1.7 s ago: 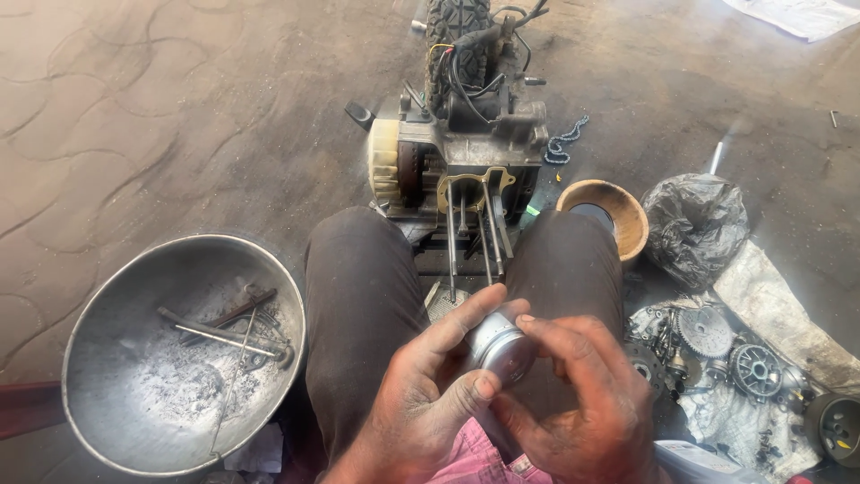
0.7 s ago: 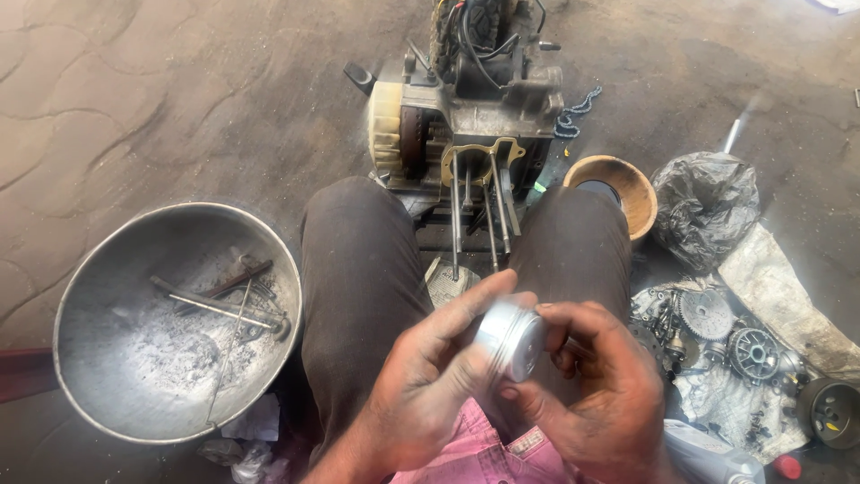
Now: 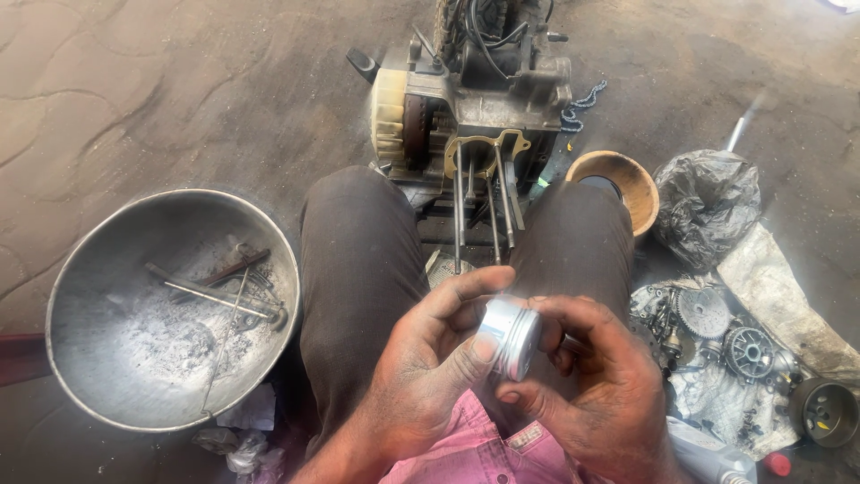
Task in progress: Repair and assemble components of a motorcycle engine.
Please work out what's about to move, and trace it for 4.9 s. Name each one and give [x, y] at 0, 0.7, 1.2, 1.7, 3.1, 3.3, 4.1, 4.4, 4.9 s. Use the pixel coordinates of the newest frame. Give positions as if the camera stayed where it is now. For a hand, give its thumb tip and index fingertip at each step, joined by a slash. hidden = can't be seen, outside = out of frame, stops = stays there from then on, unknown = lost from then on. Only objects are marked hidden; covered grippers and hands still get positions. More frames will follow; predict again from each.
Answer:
silver engine piston: [508, 339] [496, 317] [498, 322] [505, 312] [501, 271] [498, 270] [488, 226] [490, 214] [492, 201]
left hand: [488, 338]/[506, 279] [473, 306]/[495, 268] [471, 305]/[501, 272] [451, 275]/[471, 253] [482, 197]/[474, 185] [480, 195]/[480, 185] [473, 185]/[487, 186] [470, 181]/[489, 186] [493, 205]/[481, 180]
right hand: [504, 391]/[534, 308] [550, 330]/[540, 298] [526, 312]/[499, 317] [533, 317]/[515, 310] [519, 278]/[507, 276] [520, 274]/[506, 273] [509, 240]/[500, 228] [509, 218]/[501, 216] [510, 205]/[499, 204]

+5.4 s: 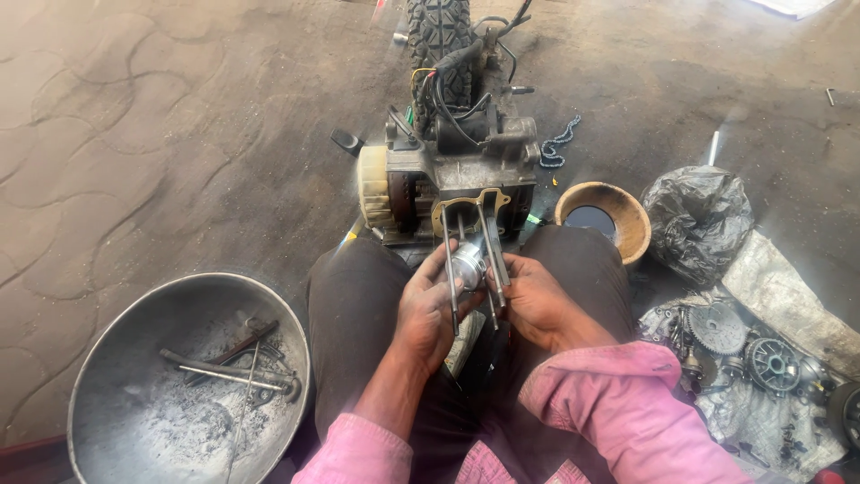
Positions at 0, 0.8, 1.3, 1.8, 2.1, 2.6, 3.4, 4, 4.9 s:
silver engine piston: [468, 263] [524, 396] [529, 453] [535, 470] [515, 472] [464, 459] [472, 389] stops
left hand: [461, 277]/[455, 241] [465, 418]/[447, 357] outside/[515, 424] outside/[524, 440] outside/[496, 439] outside/[458, 424] [502, 444]/[426, 372] [485, 440]/[409, 355] [486, 440]/[412, 361]
right hand: [489, 270]/[479, 264] [533, 395]/[506, 380] [527, 455]/[489, 424] [516, 465]/[502, 442] [505, 468]/[498, 451] [505, 455]/[471, 448] [505, 398]/[476, 382] [508, 395]/[492, 375] [505, 393]/[480, 378]

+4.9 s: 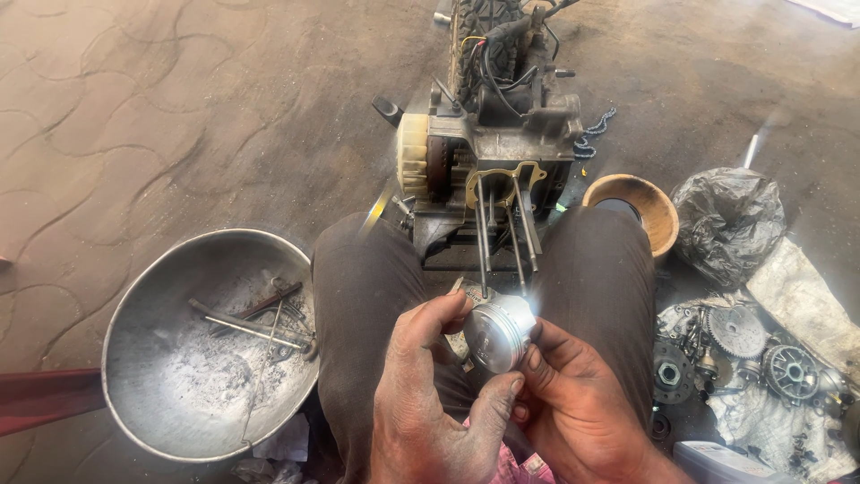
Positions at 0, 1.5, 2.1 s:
silver engine piston: [500, 332] [475, 355] [474, 366]
left hand: [514, 379]/[453, 293] [490, 388]/[473, 327] [493, 389]/[475, 339]
right hand: [532, 346]/[507, 331] [528, 377]/[526, 353] [532, 381]/[525, 361]

